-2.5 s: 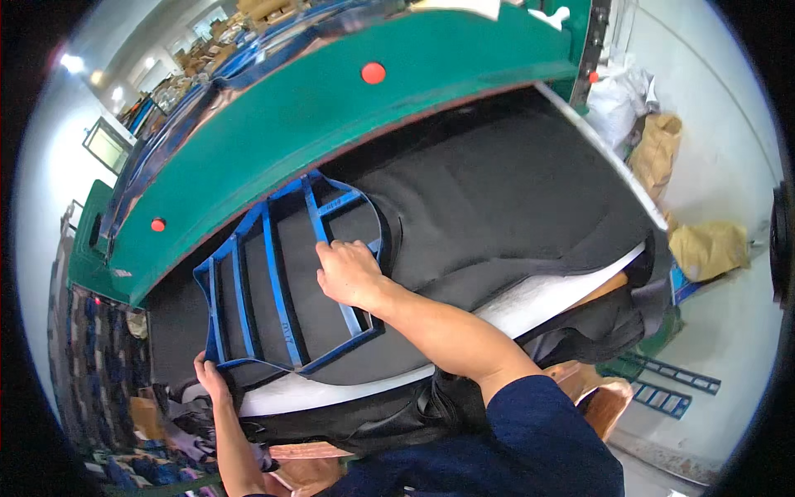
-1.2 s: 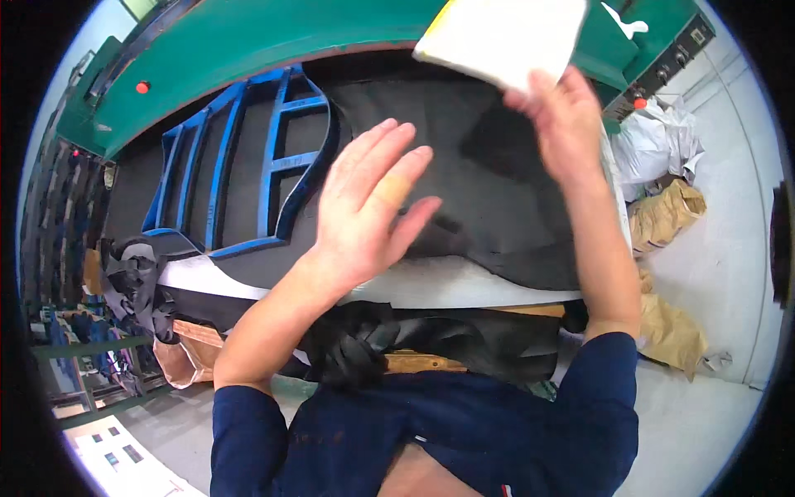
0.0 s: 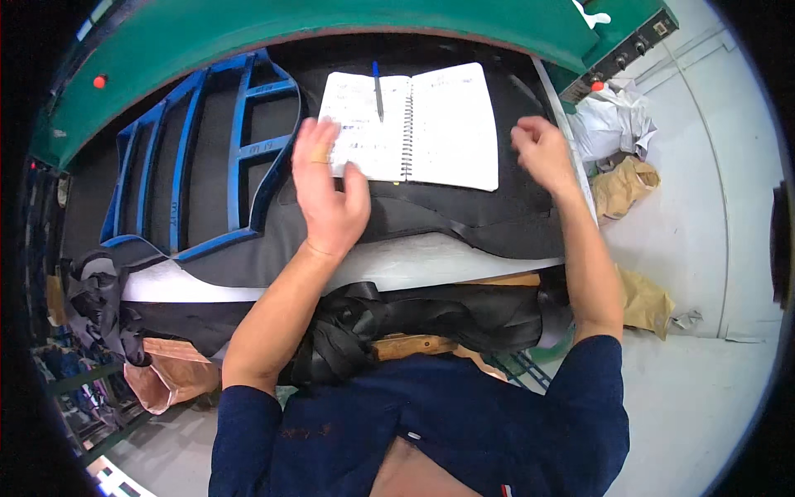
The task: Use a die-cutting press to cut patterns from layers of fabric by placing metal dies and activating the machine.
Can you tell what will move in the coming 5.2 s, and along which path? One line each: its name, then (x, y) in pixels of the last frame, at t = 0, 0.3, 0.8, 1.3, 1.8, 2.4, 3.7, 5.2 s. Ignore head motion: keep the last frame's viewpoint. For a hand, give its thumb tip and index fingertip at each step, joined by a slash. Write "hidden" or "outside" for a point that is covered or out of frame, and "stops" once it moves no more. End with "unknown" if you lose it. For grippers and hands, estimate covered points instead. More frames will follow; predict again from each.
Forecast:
blue-capped pen: (378, 91) (378, 91) (352, 105) (373, 86) (513, 151) (516, 164) (518, 165) (484, 164)
left hand: (345, 165)/(334, 125) (429, 216)/(432, 183) stops
right hand: (514, 130)/(518, 128) (413, 93)/(414, 83) (356, 100)/(369, 107) (369, 74)/(372, 79) (491, 139)/(486, 134) (484, 160)/(491, 166) (486, 159)/(492, 167) (453, 158)/(463, 166)

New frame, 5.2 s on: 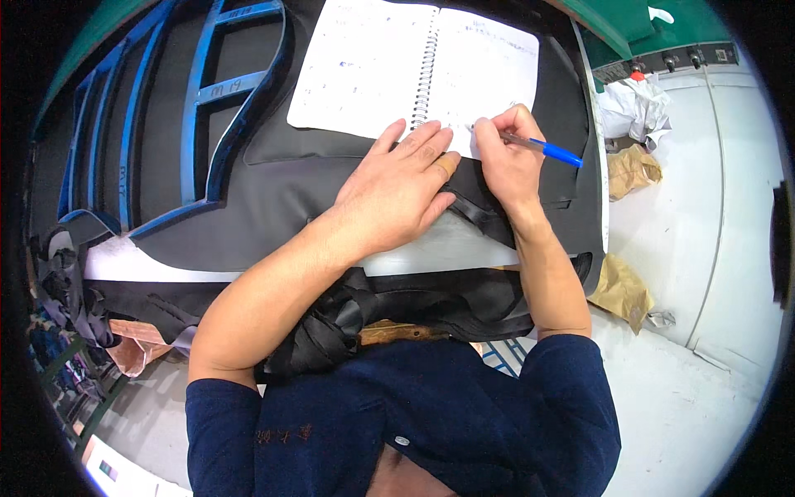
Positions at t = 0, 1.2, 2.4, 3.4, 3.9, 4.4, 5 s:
spiral notebook: (424, 75) (423, 76) (424, 75) (423, 77) (424, 66) (425, 70) (475, 72)
blue-capped pen: (530, 145) (543, 151) hidden (536, 149) (541, 146) (539, 119) (459, 27)
left hand: (446, 198)/(451, 156) (445, 197)/(452, 156) (445, 197)/(454, 153) (445, 196)/(453, 155) (438, 175)/(440, 130) (330, 55)/(299, 43) (405, 20)/(400, 22)

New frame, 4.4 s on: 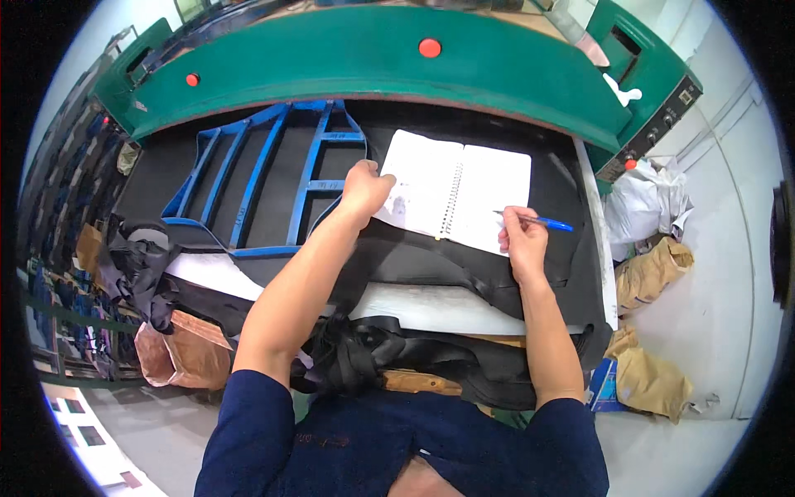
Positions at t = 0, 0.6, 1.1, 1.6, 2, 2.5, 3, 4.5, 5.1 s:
spiral notebook: (452, 191) (474, 188) (485, 188) (502, 172) (515, 130) (535, 26) (543, 30) stops
blue-capped pen: (537, 220) (476, 159) (479, 121) (507, 127) (507, 70) hidden hidden hidden hidden
left hand: (393, 178)/(374, 167) (438, 157)/(436, 158) (445, 176)/(450, 167) (444, 156)/(450, 150) (471, 112)/(473, 99) (380, 281)/(381, 248) (173, 238)/(170, 235) (160, 209)/(161, 204) (150, 214)/(152, 209)
right hand: (508, 209)/(504, 211) (470, 184)/(478, 172) (477, 152)/(481, 148) (566, 174)/(567, 166) (550, 177)/(547, 164) (572, 23)/(560, 28) (424, 164)/(427, 156) (353, 178)/(370, 165) (342, 187)/(359, 169)

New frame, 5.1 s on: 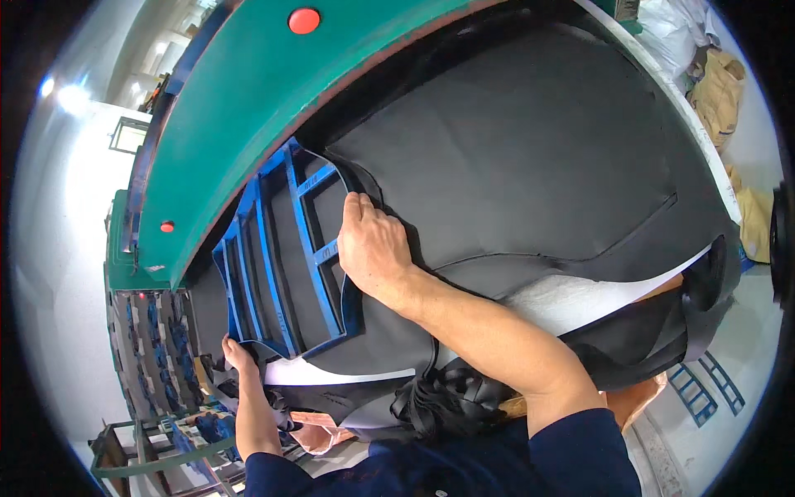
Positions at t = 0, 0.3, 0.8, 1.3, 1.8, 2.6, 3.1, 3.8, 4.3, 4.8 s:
blue metal cutting die: (286, 255) (288, 259) (299, 257) (289, 257) (287, 254) (311, 254) (306, 253) (306, 252) (310, 251) (305, 244)
left hand: (228, 338)/(227, 331) (229, 338)/(230, 331) (233, 334)/(232, 327) (232, 337)/(232, 330) (229, 338)/(228, 331) (239, 331)/(239, 323) (240, 326)/(239, 319) stops
right hand: (353, 228)/(358, 195) (356, 221)/(362, 194) (356, 206)/(366, 191) (355, 220)/(361, 203) (350, 219)/(358, 208) (376, 200)/(383, 181) (380, 187)/(388, 166) (383, 182)/(392, 161) (382, 183)/(389, 163) (382, 177)/(391, 157)

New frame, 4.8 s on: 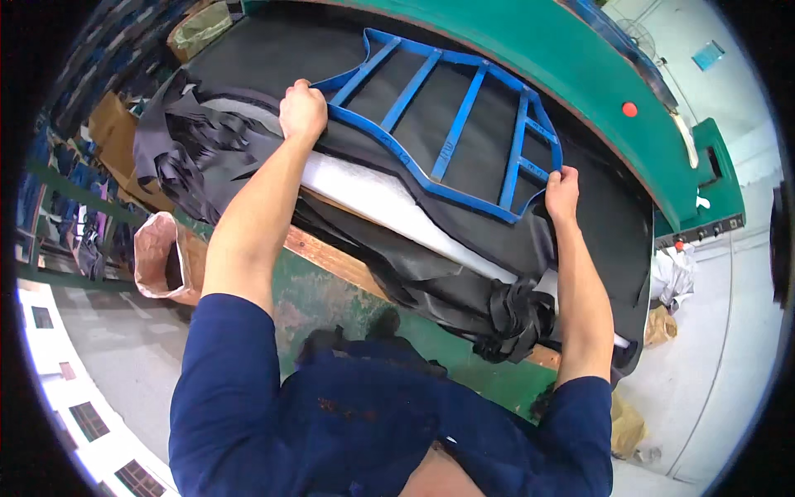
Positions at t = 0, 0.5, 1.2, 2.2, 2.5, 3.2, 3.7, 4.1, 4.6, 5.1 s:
black fabric layers: (435, 130) (435, 130) (435, 130) (417, 119) (419, 116) (416, 114) (462, 94) stops
wooden sliding tray with white cutting board: (410, 224) (410, 224) (410, 224) (410, 224) (410, 224) (410, 224) (410, 224) (410, 224) (405, 236) (424, 204)
left hand: (310, 87)/(306, 84) (328, 79)/(319, 80) (328, 84)/(320, 85) (293, 96)/(290, 82) (274, 80)/(265, 78) (273, 56)/(270, 43) (211, 82)/(211, 65) (307, 229)/(311, 209) (307, 230)/(308, 219) (321, 195)/(325, 189)
right hand: (556, 170)/(561, 168) (505, 194)/(523, 182) (496, 194)/(514, 184) (500, 198)/(518, 186) (497, 198)/(515, 186) (520, 221)/(545, 205) (508, 209)/(538, 197) (511, 310)/(529, 297) (504, 343)/(512, 331) (515, 304)/(523, 292)

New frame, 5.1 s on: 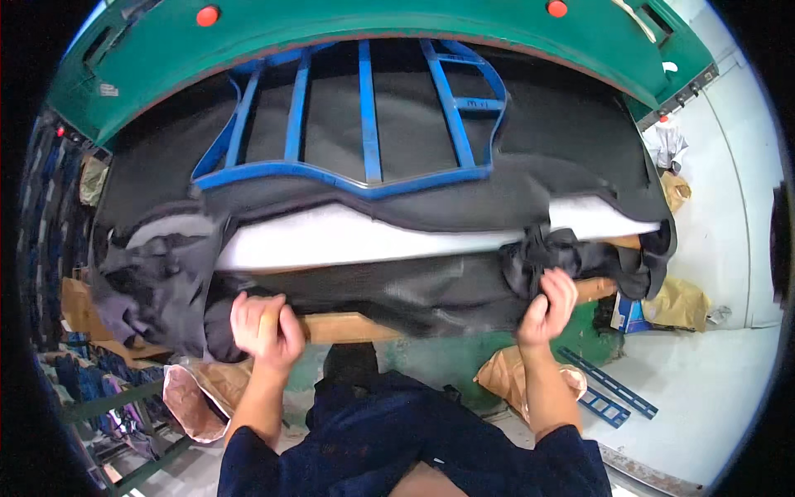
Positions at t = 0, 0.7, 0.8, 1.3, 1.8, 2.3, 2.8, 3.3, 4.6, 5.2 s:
wooden sliding tray with white cutting board: (391, 248) (373, 132) (372, 123) (364, 111) (367, 111) (367, 111) (367, 111) (367, 111) (367, 111) (342, 119)
left hand: (283, 309)/(282, 301) (292, 167)/(286, 185) (295, 161)/(288, 178) (300, 151)/(292, 160) (217, 29)/(213, 41) (214, 49)/(213, 52) (226, 48)/(220, 54) (268, 13)/(276, 16) unknown
right hand: (542, 297)/(544, 280) (531, 162)/(541, 149) (534, 161)/(542, 148) (531, 147)/(537, 136) (574, 29)/(569, 41) (572, 43)/(567, 56) (566, 46)/(563, 57) (528, 69)/(527, 78) (398, 199)/(393, 182) (422, 177)/(426, 169)

